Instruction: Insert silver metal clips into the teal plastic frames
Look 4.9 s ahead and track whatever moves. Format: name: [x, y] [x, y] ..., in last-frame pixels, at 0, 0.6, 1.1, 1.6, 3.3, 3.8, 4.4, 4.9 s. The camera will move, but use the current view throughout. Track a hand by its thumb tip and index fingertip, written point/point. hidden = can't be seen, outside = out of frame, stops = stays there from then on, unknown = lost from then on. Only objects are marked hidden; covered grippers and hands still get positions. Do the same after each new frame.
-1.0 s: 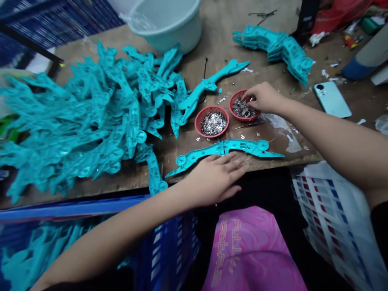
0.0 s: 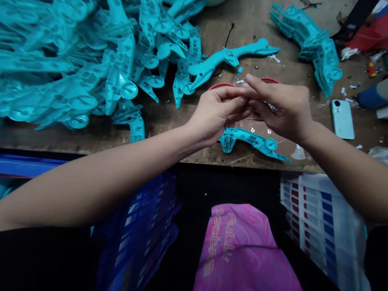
small silver metal clip: [250, 100] [250, 116] hidden hidden hidden hidden [247, 120] [243, 112]
left hand: [251, 97]/[246, 96] [250, 119]/[251, 106] [235, 119]/[237, 118] [227, 119]/[232, 119] [231, 112]/[235, 111] [235, 137]/[243, 141] [255, 125]/[254, 118] [244, 107]/[235, 104]
right hand: [249, 100]/[233, 82] [250, 119]/[241, 116] [251, 138]/[254, 136] [250, 139]/[253, 135] [251, 134]/[252, 131] [257, 137]/[260, 137] [251, 119]/[246, 113] [246, 120]/[240, 116]

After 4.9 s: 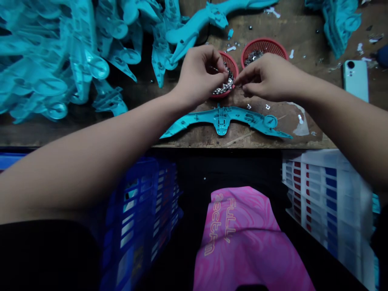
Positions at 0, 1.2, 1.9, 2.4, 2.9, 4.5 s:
small silver metal clip: [235, 84] [242, 108] hidden hidden hidden hidden
left hand: [234, 76]/[224, 74] [232, 121]/[240, 119] stops
right hand: [239, 94]/[232, 90] [250, 107]/[248, 115] [250, 106]/[250, 111] [247, 108]/[247, 112] [249, 108]/[250, 113] [245, 109]/[247, 112]

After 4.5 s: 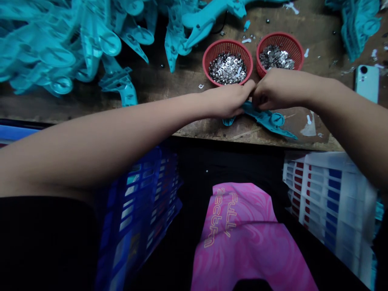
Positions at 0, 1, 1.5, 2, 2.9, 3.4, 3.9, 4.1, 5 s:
thin metal tool: hidden [271, 90] [267, 94] hidden hidden [289, 78] [276, 86] [273, 88] [265, 88]
right hand: [254, 104]/[255, 108] [282, 89]/[283, 87] [270, 99]/[270, 91] unknown

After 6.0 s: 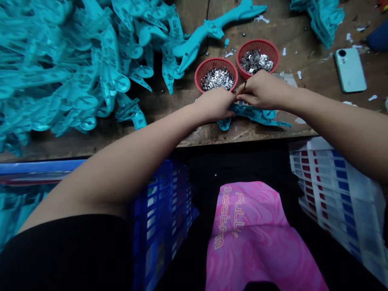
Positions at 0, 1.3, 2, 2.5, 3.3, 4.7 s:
teal plastic frame: [224, 115] [218, 88] [275, 11] [282, 11] stops
teal plastic frame: [213, 29] [213, 29] [213, 29] [211, 33] outside [227, 117]
left hand: [230, 113]/[233, 104] [233, 95]/[237, 79] [243, 110]/[240, 118] [241, 105]/[237, 112] [270, 105]/[257, 91] [219, 93]/[220, 98]

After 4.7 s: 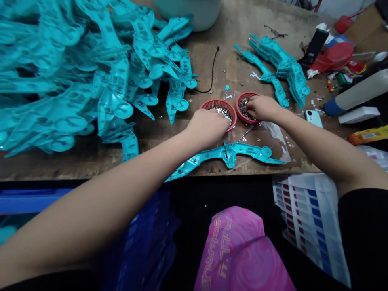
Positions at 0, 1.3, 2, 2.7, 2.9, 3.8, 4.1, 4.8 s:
teal plastic frame: [229, 154] [229, 154] [229, 154] [229, 154] [229, 154] [221, 146] stops
small silver metal clip: hidden hidden hidden [242, 129] [244, 132] [240, 143] stops
left hand: [220, 132]/[220, 133] [223, 124]/[225, 121] [231, 119]/[230, 117] [243, 136]/[242, 126] [241, 135]/[242, 129] [230, 152]/[236, 144] stops
right hand: [249, 111]/[247, 112] [254, 150]/[255, 151] [248, 145]/[245, 146] [242, 132]/[235, 128] [243, 131]/[238, 133] [242, 151]/[241, 151] [242, 151]/[243, 149] [247, 148]/[244, 150]

